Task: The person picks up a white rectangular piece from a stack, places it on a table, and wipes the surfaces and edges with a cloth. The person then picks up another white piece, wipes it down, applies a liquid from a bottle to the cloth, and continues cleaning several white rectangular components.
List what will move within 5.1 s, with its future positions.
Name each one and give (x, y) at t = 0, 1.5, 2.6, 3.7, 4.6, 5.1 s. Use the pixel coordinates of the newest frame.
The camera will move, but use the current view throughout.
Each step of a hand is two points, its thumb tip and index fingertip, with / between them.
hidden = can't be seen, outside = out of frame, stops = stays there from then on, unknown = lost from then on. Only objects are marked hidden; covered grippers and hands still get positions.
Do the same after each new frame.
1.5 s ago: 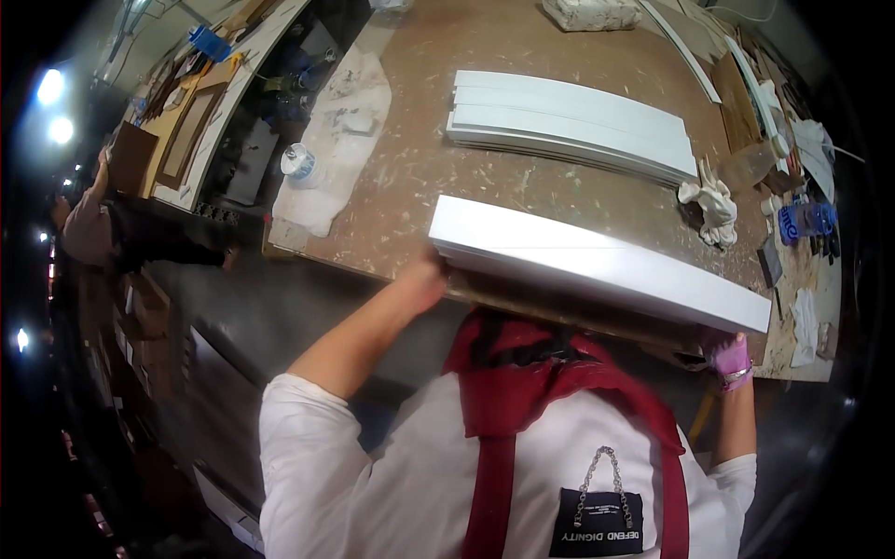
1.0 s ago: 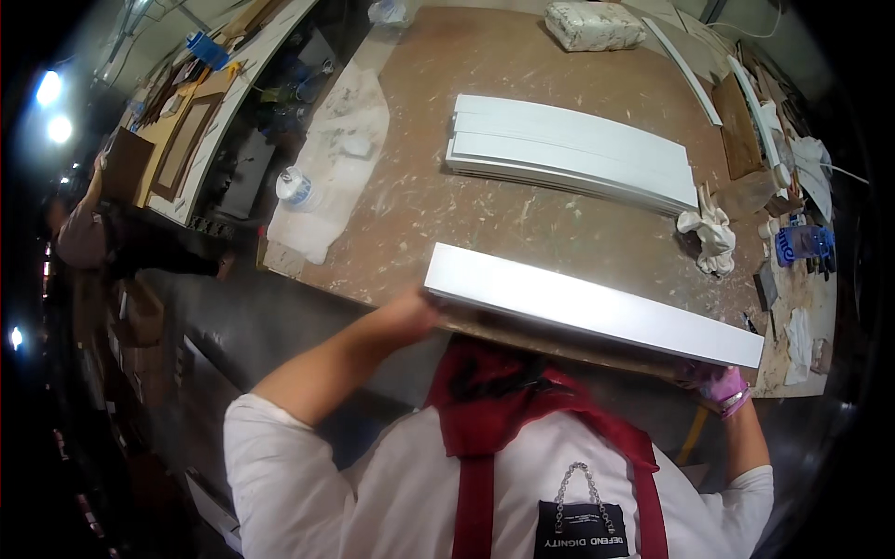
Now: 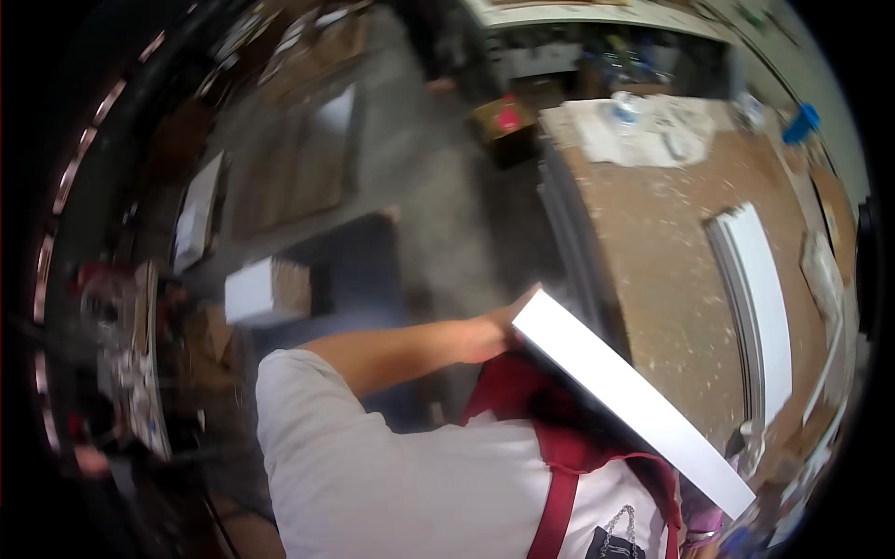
bundle of white slats: (629, 398) (434, 427) (373, 434) (271, 423) (316, 372) (323, 341)
left hand: (534, 287)/(554, 321) (336, 529)/(351, 514) (266, 500)/(281, 490) (185, 422)/(200, 421) (247, 357)/(259, 359) (258, 337)/(265, 337)
right hand: (705, 473)/(710, 456) (371, 339)/(389, 364) (341, 375)/(347, 395) (246, 375)/(250, 358) (308, 330)/(312, 336) (322, 312)/(322, 316)

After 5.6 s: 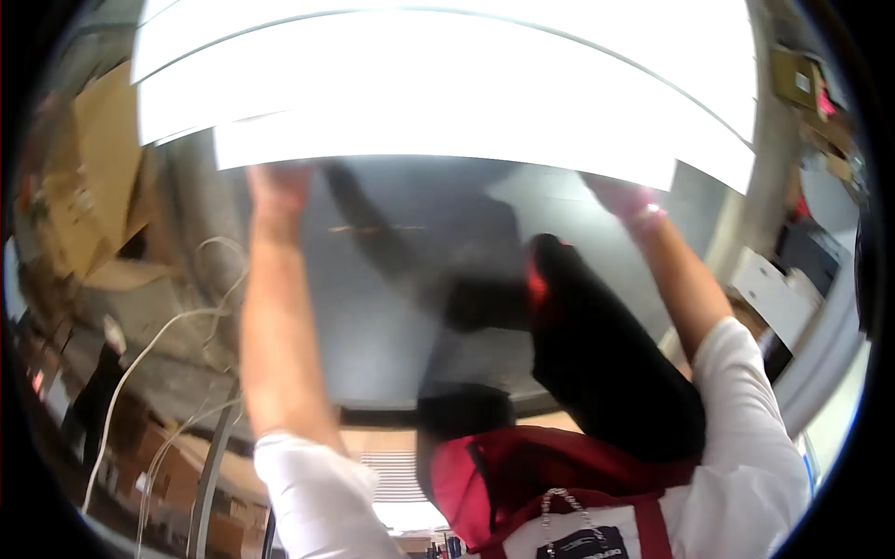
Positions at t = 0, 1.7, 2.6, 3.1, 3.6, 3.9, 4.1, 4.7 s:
left hand: (257, 120)/(286, 107) (262, 110)/(292, 101) (264, 124)/(283, 111) (367, 406)/(360, 388) (444, 513)/(449, 501) (471, 538)/(469, 520) (455, 545)/(445, 528) (464, 529)/(458, 521)
right hand: (630, 151)/(603, 146) (602, 154)/(598, 133) (605, 135)/(579, 136) (625, 348)/(612, 334) (615, 458)/(612, 442) (624, 468)/(619, 459) (633, 456)/(628, 451) (710, 415)/(707, 411)

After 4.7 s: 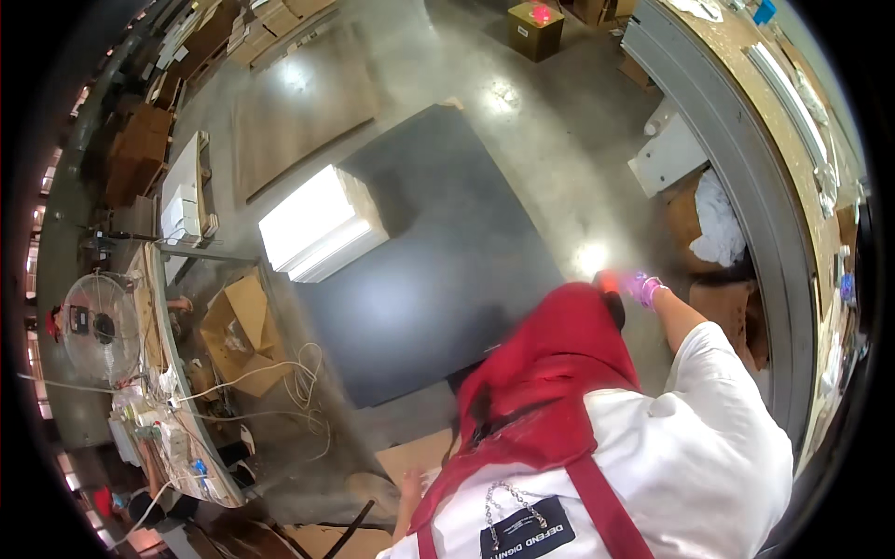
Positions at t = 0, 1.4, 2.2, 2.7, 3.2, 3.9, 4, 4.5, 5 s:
white wiping cloth: hidden (834, 184) (822, 174) (818, 154) (831, 199) (783, 62) (784, 85) (803, 122) (800, 136)
white slat: hidden hidden (783, 110) (788, 108) (784, 130) (784, 129) (784, 134) (764, 135) (763, 138)
left hand: (418, 467)/(421, 466) (602, 189)/(597, 191) (743, 45)/(744, 40) (732, 36)/(730, 31) (733, 64)/(727, 61) (748, 80)/(755, 75) (746, 81)/(747, 78) (726, 74)/(729, 71) (722, 72)/(729, 68)
right hand: (623, 288)/(623, 289) (769, 181)/(763, 168) (823, 183)/(822, 188) (816, 162)/(817, 167) (809, 187)/(817, 194) (763, 64)/(765, 60) (772, 104)/(774, 99) (787, 131)/(786, 131) (787, 151)/(789, 148)

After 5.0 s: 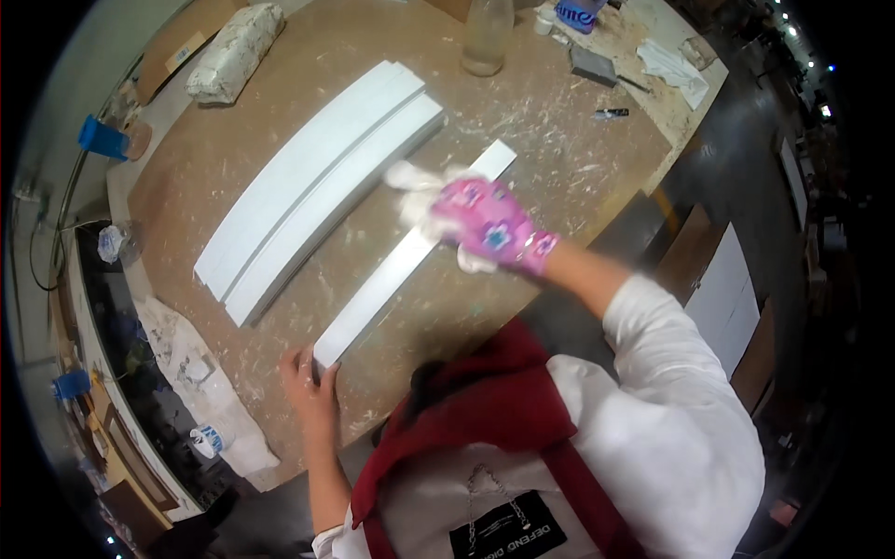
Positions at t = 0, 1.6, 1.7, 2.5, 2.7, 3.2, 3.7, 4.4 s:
white wiping cloth: (431, 203) (372, 235) (378, 230) (290, 340) (302, 315) (549, 143) (316, 345) (520, 117)
white slat: (410, 252) (379, 288) (380, 287) (373, 290) (385, 280) (408, 260) (397, 275) (420, 268)
left hand: (333, 369)/(310, 349) (339, 355)/(317, 340) (340, 356)/(324, 343) (340, 359)/(304, 333) (342, 361)/(309, 334) (332, 367)/(316, 346) (343, 372)/(356, 359) (345, 382)/(350, 374)
right hand: (456, 229)/(441, 215) (413, 256)/(389, 239) (420, 247)/(400, 228) (338, 356)/(325, 349) (347, 350)/(337, 344) (546, 126)/(542, 117) (361, 341)/(349, 330) (522, 130)/(522, 118)

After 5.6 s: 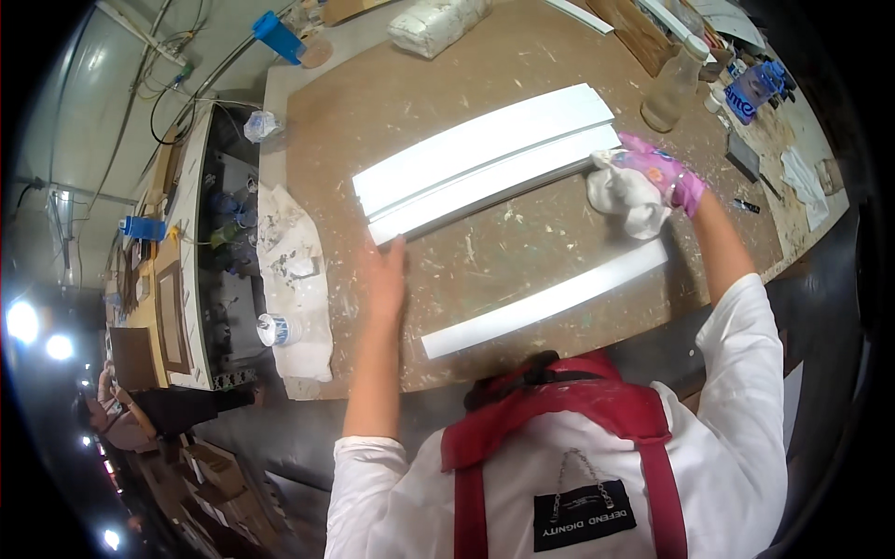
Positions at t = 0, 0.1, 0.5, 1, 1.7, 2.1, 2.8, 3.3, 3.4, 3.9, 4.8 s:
white wiping cloth: (626, 196) (623, 191) (675, 227) (536, 204) (665, 172) (406, 287) (675, 180) (674, 178) (675, 177) (665, 226) (634, 178)
white slat: (496, 183) (496, 183) (532, 239) (521, 253) (540, 247) (534, 237) (526, 251) (526, 262) (528, 284) (554, 298) (548, 314)
left hand: (394, 242)/(366, 233) (401, 248)/(371, 236) (429, 298)/(406, 265) (430, 316)/(408, 281) (434, 312)/(422, 281) (424, 285)/(448, 289) (417, 315)/(417, 288) (491, 297)/(485, 267) (493, 318)/(487, 287) (506, 335)/(505, 303) (378, 218)/(365, 187)
right hand: (629, 177)/(617, 149) (628, 176)/(618, 148) (683, 205)/(673, 193) (552, 250)/(537, 219) (669, 183)/(672, 170) (448, 310)/(435, 283) (682, 182)/(686, 171) (680, 186)/(687, 174) (680, 186)/(686, 174) (676, 246)/(663, 221) (617, 151)/(614, 125)

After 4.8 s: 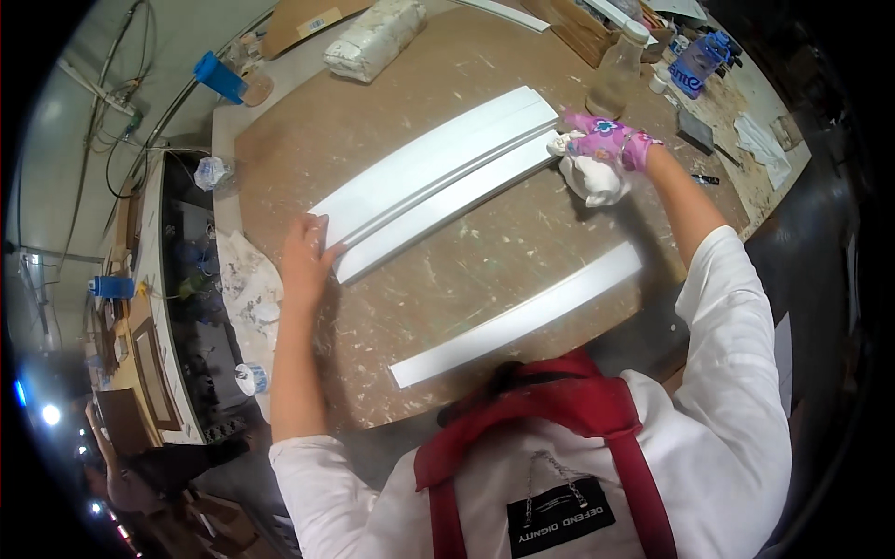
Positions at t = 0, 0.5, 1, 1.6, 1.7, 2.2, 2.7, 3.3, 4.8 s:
white wiping cloth: (590, 173) (610, 201) (383, 236) (601, 160) (574, 187) (410, 249) (623, 171) (596, 157) (622, 155)
white slat: (436, 170) (461, 227) (501, 238) (491, 245) (484, 251) (498, 239) (497, 241) (489, 253) (525, 318)
left hand: (339, 249)/(321, 220) (375, 299)/(343, 279) (403, 323)/(377, 290) (405, 319)/(386, 298) (406, 317)/(386, 291) (415, 315)/(373, 279) (401, 319)/(391, 298) (379, 318)/(401, 325) (482, 360)/(476, 314)
right hand: (569, 150)/(564, 123) (602, 180)/(593, 162) (480, 296)/(451, 259) (607, 162)/(605, 147) (583, 188)/(577, 171) (428, 288)/(424, 279) (619, 148)/(615, 137) (601, 173)/(601, 165) (624, 169)/(629, 156)

